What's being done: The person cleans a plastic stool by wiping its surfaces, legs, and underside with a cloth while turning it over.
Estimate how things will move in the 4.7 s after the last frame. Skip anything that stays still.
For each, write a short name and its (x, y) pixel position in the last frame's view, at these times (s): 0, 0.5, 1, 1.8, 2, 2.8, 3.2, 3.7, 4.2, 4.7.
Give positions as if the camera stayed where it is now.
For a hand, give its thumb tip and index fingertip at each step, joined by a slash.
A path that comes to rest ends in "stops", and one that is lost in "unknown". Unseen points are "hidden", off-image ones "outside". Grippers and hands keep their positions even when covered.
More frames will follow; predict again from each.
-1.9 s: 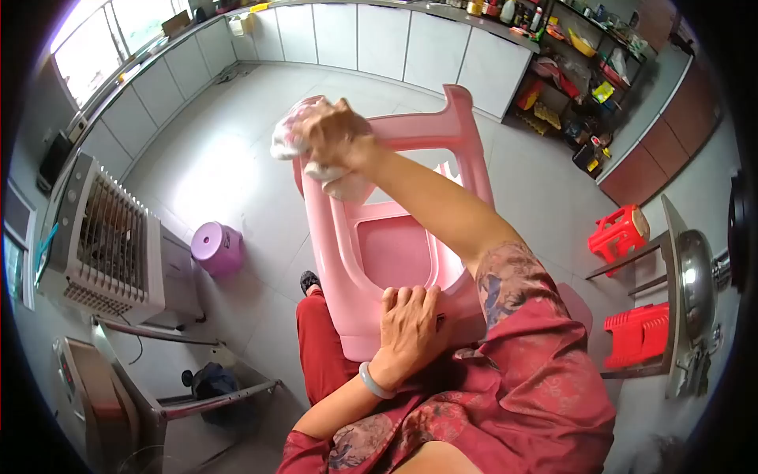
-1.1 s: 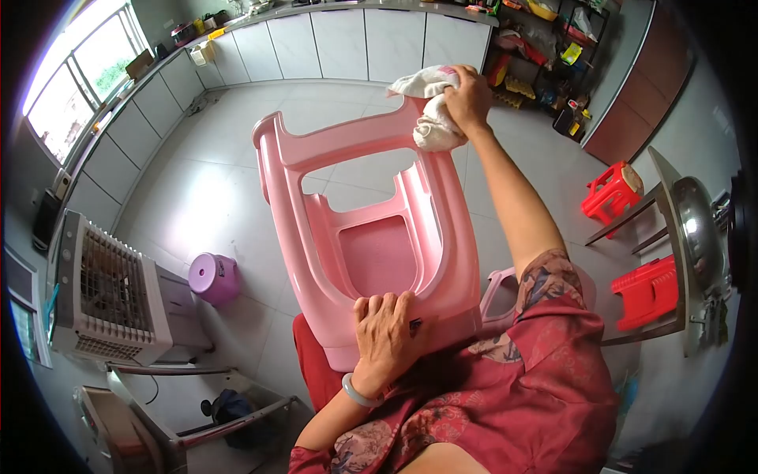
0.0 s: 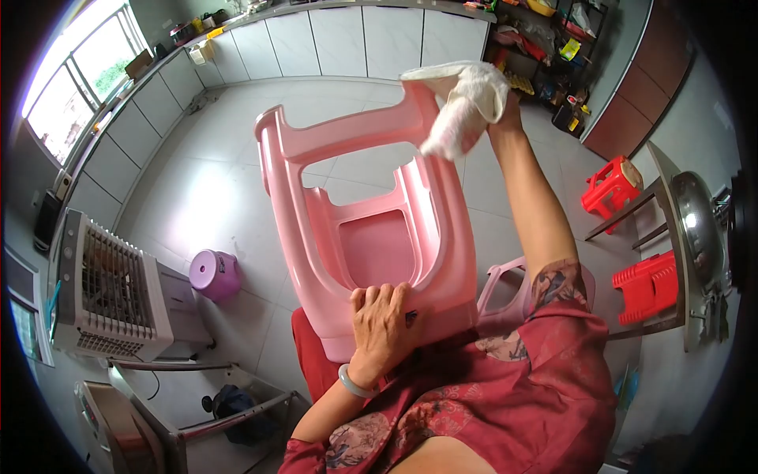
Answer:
pink plastic stool: (370, 217) (363, 214) (368, 221) (364, 222) (364, 227) (356, 233) (360, 229) (375, 225) (391, 218) (391, 210)
white cloth with pink print: (464, 104) (411, 50) (338, 136) (416, 144) (328, 148) (312, 269) (369, 293) (461, 287) (450, 173) (463, 249)
left hand: (423, 310)/(407, 290) (423, 312)/(406, 290) (426, 311)/(408, 291) (425, 315)/(406, 295) (424, 316)/(406, 295) (402, 335)/(376, 315) (398, 354)/(364, 325) (406, 319)/(397, 298) (429, 318)/(413, 292) (422, 306)/(409, 295)
right hand: (486, 77)/(473, 72) (412, 46)/(405, 31) (312, 177)/(294, 171) (410, 147)/(401, 130) (319, 139)/(310, 114) (337, 294)/(322, 287) (382, 359)/(377, 346) (473, 324)/(466, 313) (446, 160)/(444, 146) (449, 291)/(449, 267)

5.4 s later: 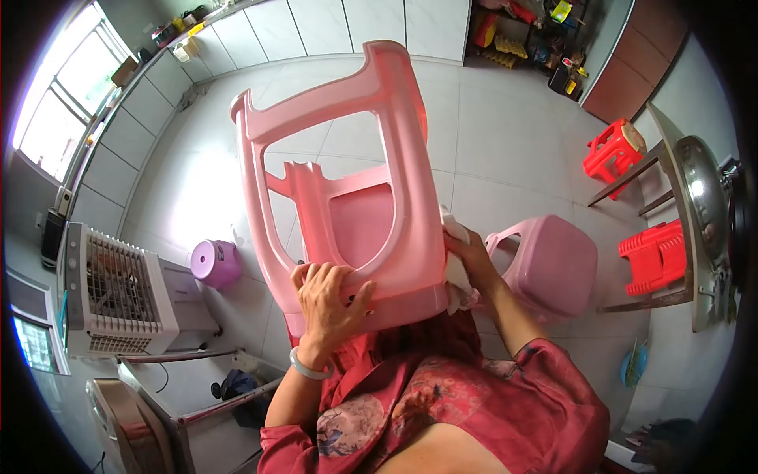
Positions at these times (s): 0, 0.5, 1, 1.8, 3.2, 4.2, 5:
pink plastic stool: (343, 190) (362, 180) (326, 183) (303, 193) (320, 200) (321, 192) (327, 190)
white cloth with pink print: (457, 261) (398, 257) (353, 256) (255, 177) (316, 294) (366, 271) (259, 132)
left hand: (367, 284)/(348, 276) (305, 266)/(321, 270) (330, 257)/(295, 229) (316, 266)/(282, 238) (291, 196)/(267, 171) (285, 211)/(259, 176) (288, 208)/(264, 175)
right hand: (445, 233)/(434, 226) (354, 262)/(358, 237) (330, 244)/(330, 226) (213, 162)/(210, 152) (320, 341)/(300, 332) (361, 251)/(332, 234) (227, 152)/(225, 138)

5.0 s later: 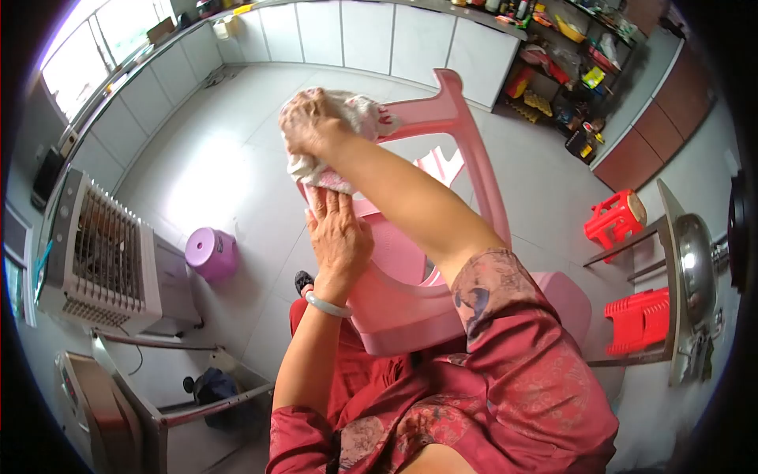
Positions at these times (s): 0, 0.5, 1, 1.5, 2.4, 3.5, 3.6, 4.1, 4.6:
pink plastic stool: (403, 213) (405, 207) (411, 202) (417, 207) (418, 196) (415, 212) (413, 213) (415, 210) (411, 206)
white cloth with pink print: (332, 133) (411, 125) (444, 111) (471, 163) (459, 129) (487, 225) (489, 256) (428, 318) (479, 271)
left hand: (355, 221)/(339, 180) (346, 228)/(334, 183) (345, 228)/(336, 180) (343, 230)/(334, 183) (342, 232)/(336, 182) (344, 228)/(341, 180) (343, 229)/(340, 180) (342, 226)/(337, 180) (347, 233)/(337, 184)
right hand: (293, 143)/(291, 127) (415, 115)/(408, 97) (442, 88)/(442, 77) (470, 146)/(460, 135) (468, 92)/(463, 87) (479, 201)/(480, 177) (484, 238)/(488, 213) (381, 370)/(369, 358) (480, 227)/(475, 200)

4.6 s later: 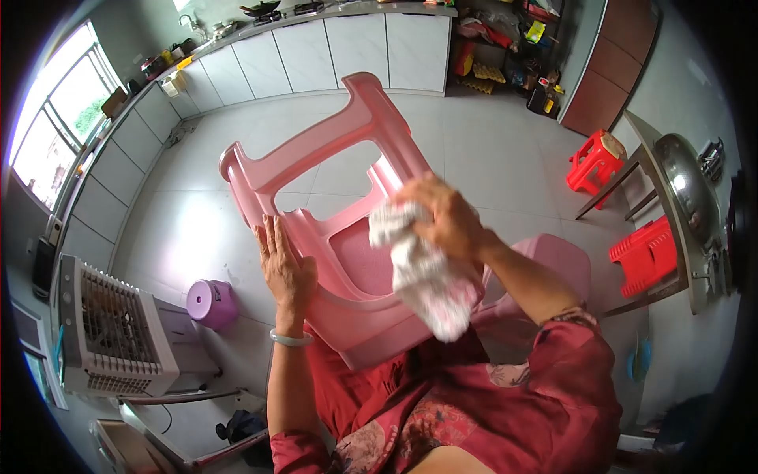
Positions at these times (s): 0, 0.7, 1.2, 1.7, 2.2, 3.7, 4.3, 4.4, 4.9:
pink plastic stool: (351, 219) (345, 218) (353, 222) (349, 221) (349, 221) (390, 186) (324, 219) (318, 221) (323, 231)
white cloth with pink print: (420, 267) (361, 130) (274, 175) (357, 144) (399, 192) (411, 283) (335, 330) (332, 333) (237, 211)
left hand: (298, 260)/(276, 219) (297, 259)/(275, 216) (296, 259)/(274, 215) (299, 257)/(276, 215) (296, 257)/(276, 216) (329, 257)/(341, 258) (277, 269)/(276, 253) (278, 272)/(273, 255) (280, 273)/(264, 263)
right hand: (411, 222)/(395, 199) (355, 96)/(361, 82) (259, 209)/(246, 203) (355, 105)/(348, 86) (409, 187)/(398, 165) (413, 304)/(407, 263) (339, 365)/(317, 343) (327, 352)/(303, 333) (216, 205)/(207, 190)

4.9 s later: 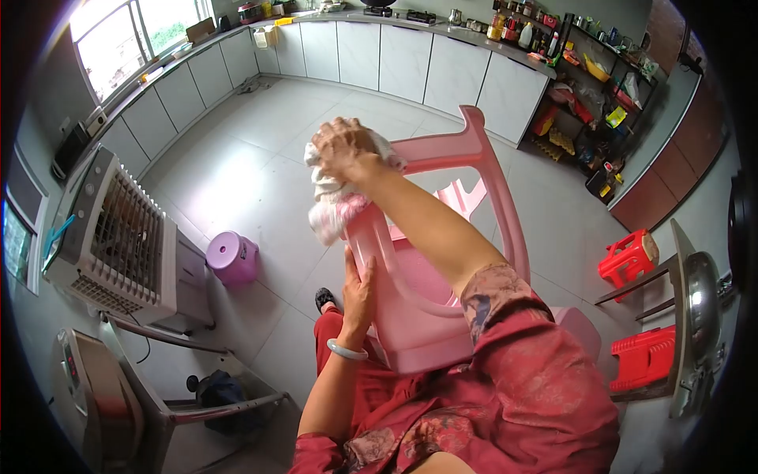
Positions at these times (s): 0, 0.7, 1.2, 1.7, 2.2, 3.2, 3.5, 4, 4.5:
pink plastic stool: (426, 237) (433, 242) (431, 242) (449, 249) (457, 253) (448, 253) (464, 217) (438, 234) (449, 238)
white cloth with pink print: (341, 184) (471, 156) (499, 337) (543, 300) (540, 322) (555, 267) (556, 278) (506, 332) (460, 314)
left hand: (371, 261)/(349, 245) (369, 259)/(357, 244) (361, 261)/(358, 249) (377, 242)/(375, 239) (415, 251)/(361, 215) (418, 279)/(391, 256) (389, 276)/(366, 238) (342, 317)/(343, 283) (331, 266)/(308, 227)
right hand: (322, 169)/(316, 149) (492, 138)/(493, 125) (517, 327)/(513, 304) (552, 266)/(534, 260) (550, 291)/(536, 276) (561, 225)/(548, 219) (564, 243)/(551, 217) (509, 307)/(513, 277) (499, 287)/(472, 279)

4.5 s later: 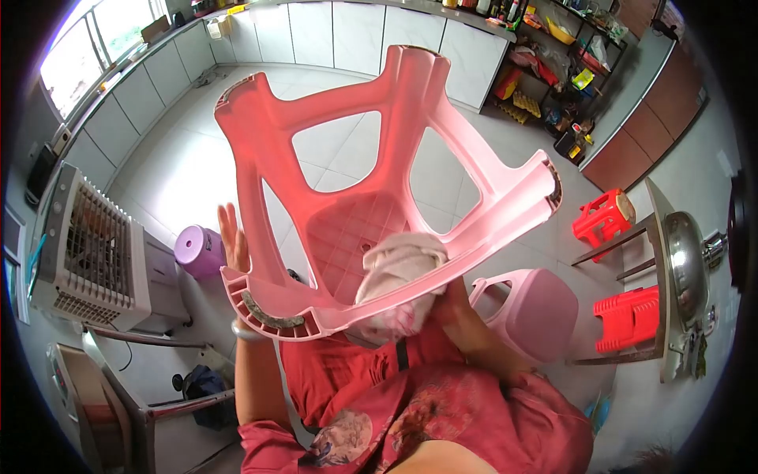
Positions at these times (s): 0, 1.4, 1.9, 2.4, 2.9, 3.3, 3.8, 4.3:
pink plastic stool: (373, 201) (380, 191) (376, 185) (369, 189) (366, 181) (368, 184) (367, 193) (363, 192)
white cloth with pink print: (400, 282) (360, 195) (374, 80) (300, 123) (276, 138) (266, 134) (326, 234) (367, 149)
left hand: (250, 242)/(230, 207) (256, 213)/(254, 206) (250, 217)/(255, 208) (252, 217)/(260, 201) (259, 210)/(266, 195) stops
right hand: (441, 251)/(411, 244) (371, 183)/(379, 176) (366, 82)/(374, 62) (281, 133)/(282, 119) (273, 143)/(268, 113) (263, 144)/(256, 123) (323, 213)/(318, 209) (373, 145)/(383, 127)

